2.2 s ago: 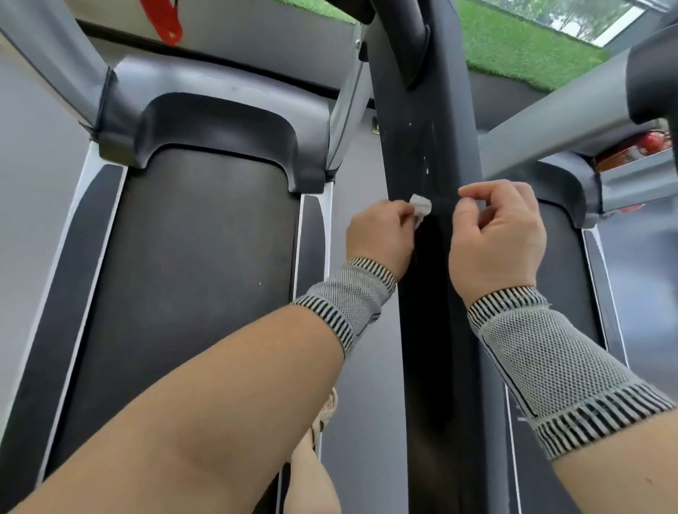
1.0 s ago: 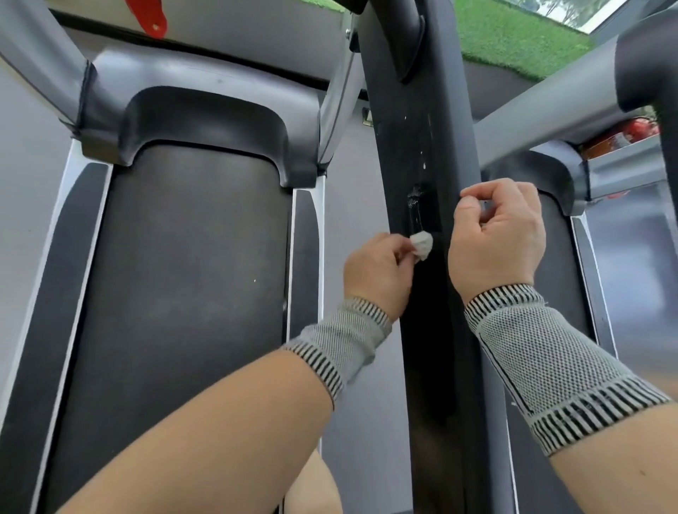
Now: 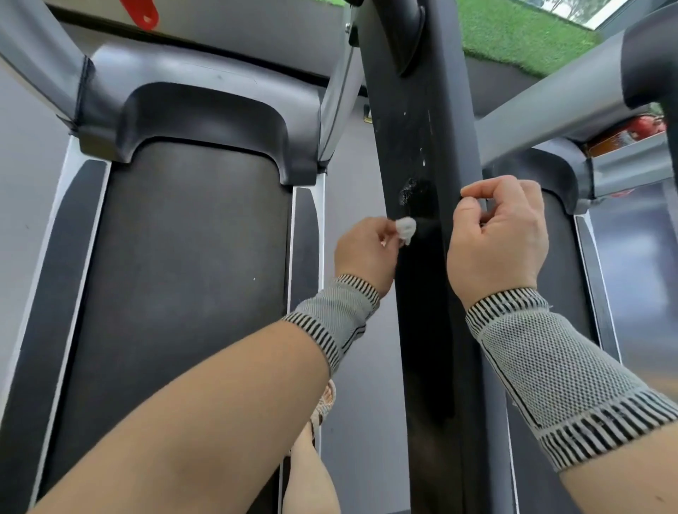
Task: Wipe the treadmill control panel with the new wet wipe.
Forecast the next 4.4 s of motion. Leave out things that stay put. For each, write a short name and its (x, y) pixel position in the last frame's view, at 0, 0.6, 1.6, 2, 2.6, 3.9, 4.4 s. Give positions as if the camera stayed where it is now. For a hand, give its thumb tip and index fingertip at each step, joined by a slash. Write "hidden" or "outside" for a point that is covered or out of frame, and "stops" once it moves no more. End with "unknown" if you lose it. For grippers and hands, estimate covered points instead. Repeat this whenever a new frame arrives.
white wet wipe: (405, 229) (388, 209) (394, 245) (369, 201) (272, 227) (254, 267) (260, 275)
left hand: (394, 232)/(394, 232) (383, 211)/(383, 214) (391, 246)/(389, 242) (373, 203)/(365, 202) (238, 244)/(228, 230) (200, 251)/(231, 242) (241, 255)/(236, 260)
right hand: (472, 195)/(463, 193) (474, 194)/(465, 195) (474, 194)/(468, 192) (412, 208)/(412, 197) (316, 238)/(310, 236) (301, 253)/(279, 244) (302, 245)/(316, 245)

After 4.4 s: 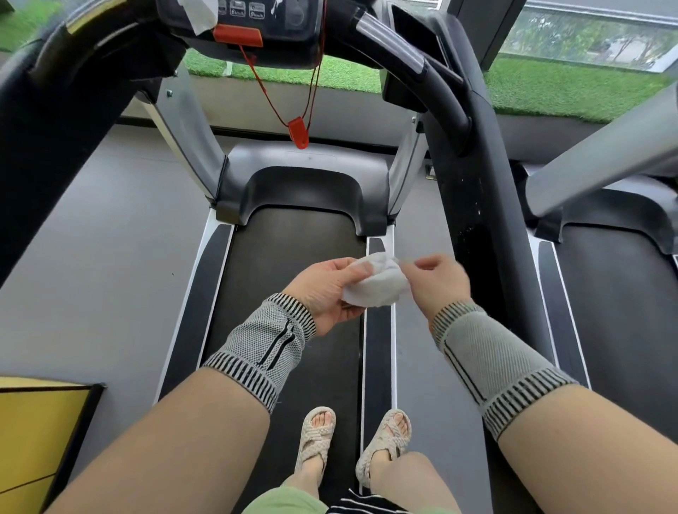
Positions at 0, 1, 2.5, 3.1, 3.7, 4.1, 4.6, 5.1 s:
white wet wipe: (378, 281) (394, 283) (471, 209) (465, 230) (467, 269) (449, 259) (450, 249) (460, 205)
left hand: (371, 267)/(369, 270) (381, 268)/(382, 261) (472, 205)/(471, 213) (471, 223)/(465, 234) (471, 264)/(465, 273) (455, 252)/(449, 258) (453, 245)/(447, 251) (463, 197)/(460, 207)
right hand: (402, 264)/(409, 265) (405, 286)/(398, 274) (511, 208)/(503, 212) (516, 208)/(507, 213) (514, 198)/(507, 202) stops

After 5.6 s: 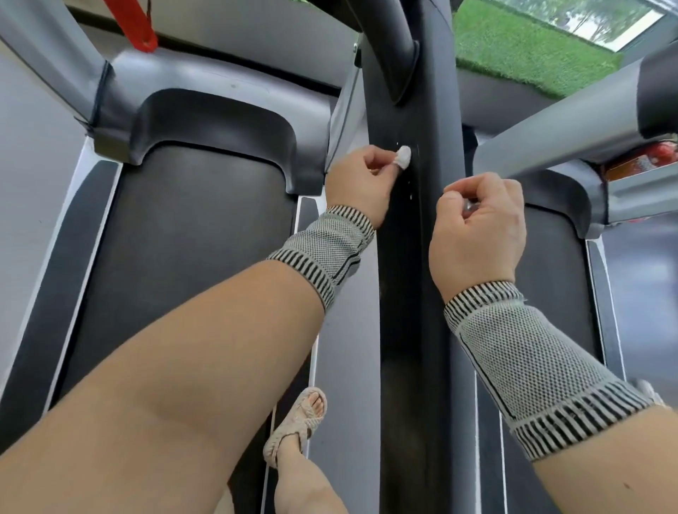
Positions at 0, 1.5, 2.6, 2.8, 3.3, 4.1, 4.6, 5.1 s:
white wet wipe: (403, 158) (400, 220) (399, 202) (408, 210) (410, 220) (400, 161) (404, 141) (390, 132)
left hand: (407, 149)/(400, 165) (389, 203)/(401, 206) (404, 202)/(396, 206) (409, 209)/(410, 205) (403, 222)/(409, 218) (402, 161)/(400, 162) (406, 138)/(406, 140) (394, 119)/(391, 129)
right hand: (455, 189)/(446, 194) (453, 189)/(450, 196) (455, 189)/(452, 196) (454, 188)/(452, 196) (467, 175)/(460, 180) (464, 125)/(457, 128) (459, 126)/(455, 128) (457, 125)/(454, 128)

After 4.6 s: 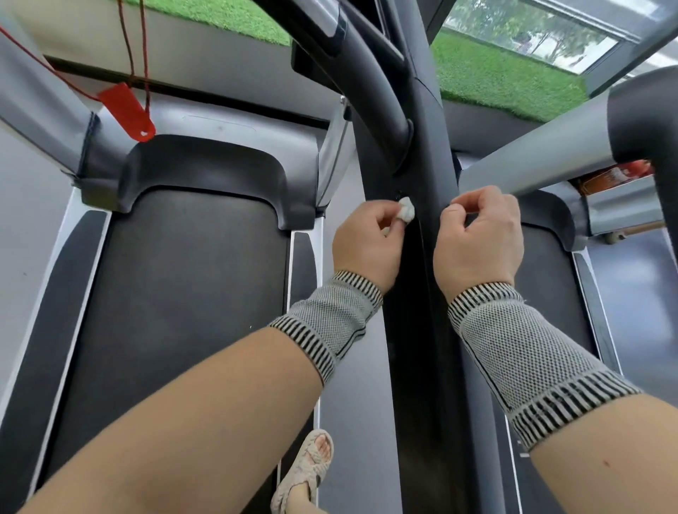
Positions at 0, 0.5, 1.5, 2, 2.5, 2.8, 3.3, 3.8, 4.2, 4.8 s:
white wet wipe: (405, 211) (389, 198) (385, 211) (384, 258) (374, 237) (354, 238) (394, 271) (379, 210) (389, 223) (394, 210)
left hand: (407, 209)/(406, 209) (392, 188)/(389, 194) (389, 202)/(383, 211) (376, 258)/(383, 256) (373, 233)/(373, 238) (358, 231)/(349, 239) (399, 271)/(391, 269) (378, 206)/(376, 212) (387, 220)/(386, 224) (391, 209)/(388, 211)

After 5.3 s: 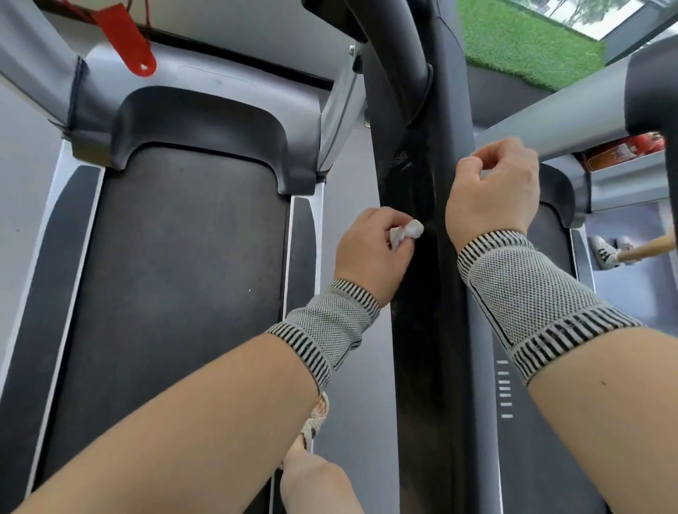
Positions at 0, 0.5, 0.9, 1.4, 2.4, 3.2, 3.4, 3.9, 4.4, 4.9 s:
white wet wipe: (409, 231) (401, 161) (411, 191) (399, 225) (407, 182) (376, 186) (372, 177) (402, 163) (395, 141) (387, 116)
left hand: (414, 229)/(410, 224) (404, 156)/(399, 162) (415, 185)/(407, 194) (406, 218)/(398, 225) (412, 176)/(403, 185) (375, 181)/(369, 189) (371, 171)/(365, 182) (405, 158)/(397, 169) (397, 138)/(390, 146) (387, 109)/(380, 123)
right hand: (483, 151)/(478, 154) (479, 154)/(476, 157) (477, 155)/(476, 158) (481, 153)/(476, 157) (479, 153)/(477, 157) (463, 117)/(464, 120) (460, 116)/(458, 116) (458, 112)/(457, 107) stops

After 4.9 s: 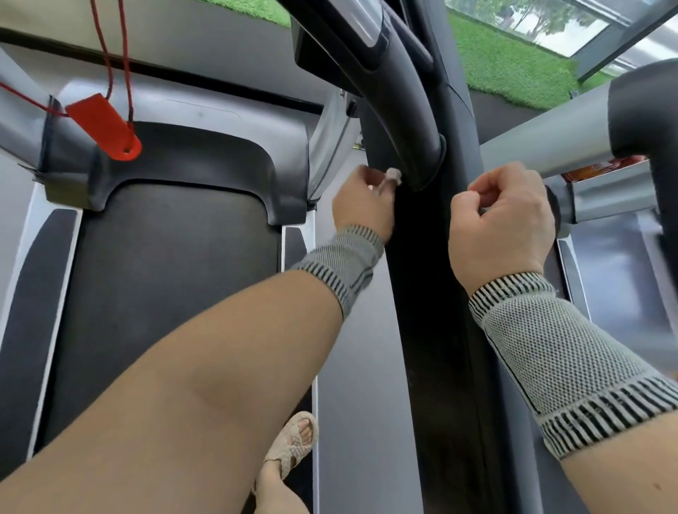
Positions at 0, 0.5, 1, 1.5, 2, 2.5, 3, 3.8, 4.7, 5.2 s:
white wet wipe: (392, 176) (369, 179) (365, 183) (373, 193) (381, 203) (368, 214) (389, 226) (376, 197) (390, 150) (387, 129)
left hand: (393, 170)/(385, 183) (370, 169)/(362, 184) (369, 175)/(360, 192) (376, 184)/(366, 199) (379, 200)/(372, 209) (367, 209)/(361, 214) (390, 223)/(383, 228) (378, 190)/(371, 203) (385, 151)/(384, 159) (383, 132)/(381, 142)
right hand: (473, 187)/(474, 189) (477, 159)/(476, 139) (477, 161)/(476, 139) (475, 159)/(474, 139) (474, 155)/(475, 138) stops

